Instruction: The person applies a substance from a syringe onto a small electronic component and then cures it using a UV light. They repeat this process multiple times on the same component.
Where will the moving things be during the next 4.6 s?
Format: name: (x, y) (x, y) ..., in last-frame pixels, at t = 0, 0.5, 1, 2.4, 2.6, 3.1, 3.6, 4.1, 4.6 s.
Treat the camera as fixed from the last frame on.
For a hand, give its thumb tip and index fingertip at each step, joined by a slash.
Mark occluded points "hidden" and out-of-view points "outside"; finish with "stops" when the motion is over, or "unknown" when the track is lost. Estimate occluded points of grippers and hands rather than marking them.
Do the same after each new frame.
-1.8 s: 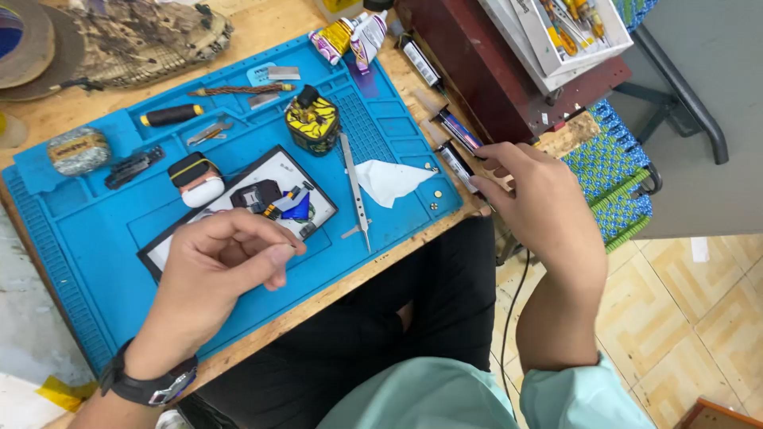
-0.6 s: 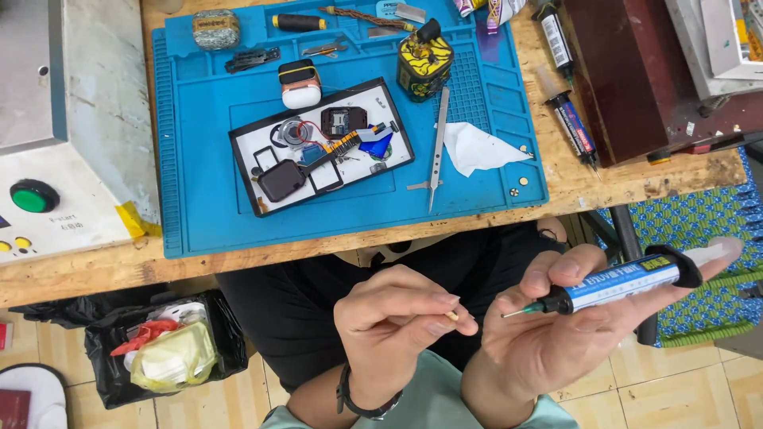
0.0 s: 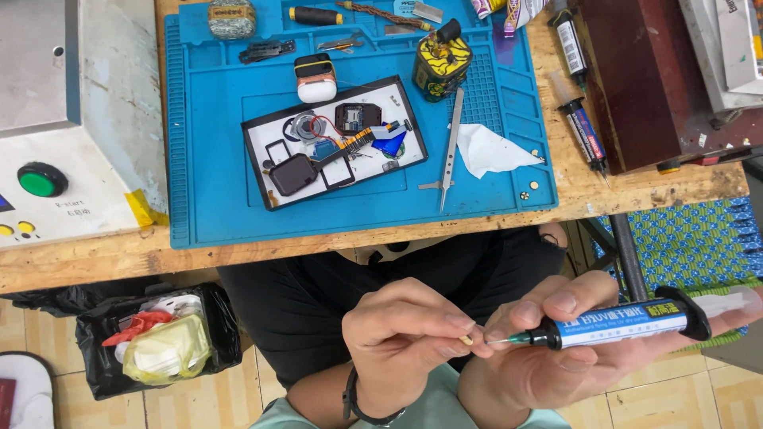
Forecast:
black syringe with blue and white label: (632, 322) (628, 323) (625, 321) (627, 317) (625, 317) (624, 317) (620, 316) stops
right hand: (578, 353)/(735, 320) (577, 355)/(726, 332) (573, 349)/(713, 328) (577, 350)/(723, 316) (578, 347)/(730, 315) (569, 348)/(707, 314) (586, 342)/(739, 306) stops

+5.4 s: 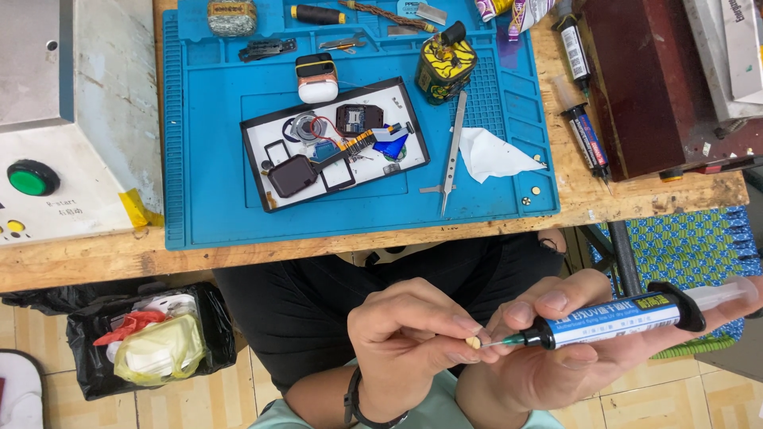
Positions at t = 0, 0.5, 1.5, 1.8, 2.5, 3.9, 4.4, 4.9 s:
right hand: (594, 347)/(733, 314) (589, 344)/(735, 312) (587, 341)/(730, 313) (594, 341)/(737, 315) (588, 345)/(732, 316) (589, 326)/(744, 299) (618, 349)/(746, 291) (603, 354)/(749, 291)

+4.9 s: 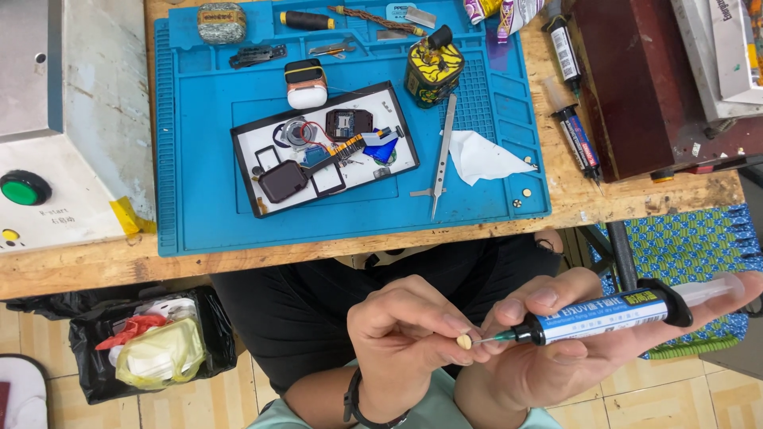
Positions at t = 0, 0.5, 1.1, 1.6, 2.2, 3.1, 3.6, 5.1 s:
right hand: (587, 357)/(739, 292) (590, 359)/(738, 293) (582, 334)/(730, 303) (581, 336)/(730, 306) (583, 329)/(720, 303) (569, 327)/(714, 301) (556, 334)/(690, 307) (576, 344)/(719, 296)

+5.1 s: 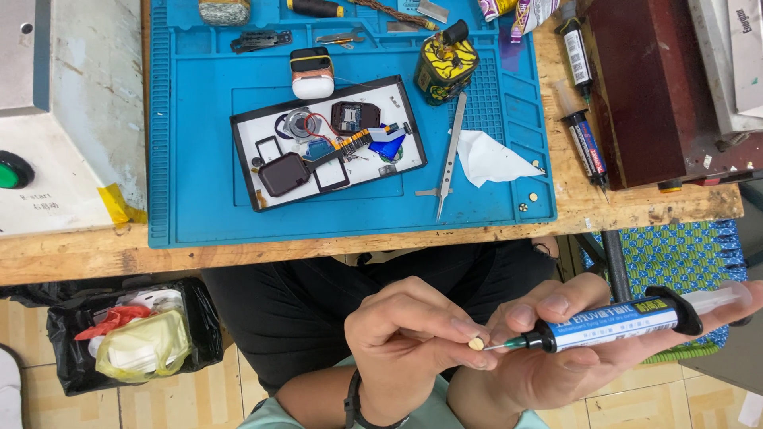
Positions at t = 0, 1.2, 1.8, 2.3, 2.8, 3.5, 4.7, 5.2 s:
black syringe with blue and white label: (621, 322) (621, 322) (622, 321) (621, 318) (621, 308) (621, 306) (604, 172) (581, 172)
small round gold electronic component: (476, 343) (475, 343) (477, 342) (476, 340) (483, 343) (487, 344) (369, 99) (330, 30)
left hand: (496, 361)/(470, 332) (497, 363)/(467, 334) (499, 362)/(469, 333) (497, 358)/(467, 329) (494, 358)/(476, 331) (497, 356)/(481, 330) (361, 106)/(369, 92) (325, 27)/(332, 14)
right hand: (607, 357)/(739, 310) (628, 347)/(684, 326) (571, 347)/(681, 314) (628, 344)/(734, 304) (609, 350)/(730, 289) (607, 354)/(728, 280) (593, 211)/(613, 126) (404, 75)/outside

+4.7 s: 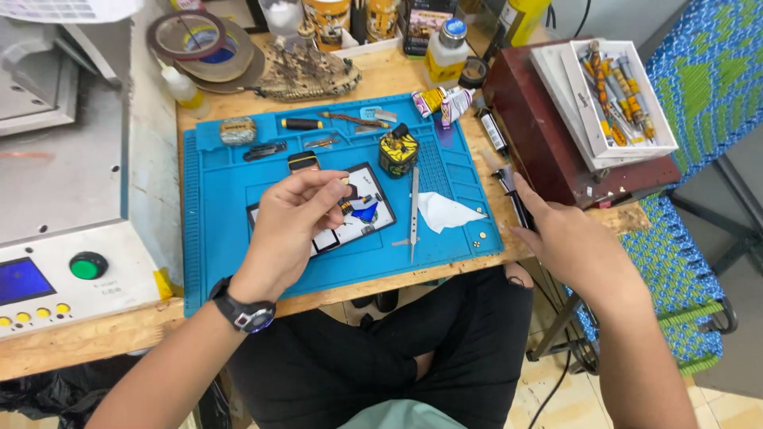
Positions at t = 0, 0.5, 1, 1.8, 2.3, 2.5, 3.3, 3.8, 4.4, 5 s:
small round gold electronic component: (346, 180) (317, 143) (324, 152) (330, 157) (332, 159) stops
yellow and black UV lamp: (398, 153) (398, 153) (387, 126) (384, 146) (381, 149) (381, 149) stops
left hand: (341, 185)/(346, 176) (314, 143)/(318, 134) (318, 153)/(324, 145) (328, 160)/(330, 153) stops
right hand: (516, 233)/(514, 174) (367, 162)/(404, 111) (387, 134)/(410, 84) (379, 162)/(412, 109) (377, 167)/(407, 113) (376, 168)/(406, 113) (376, 171)/(407, 120) stops

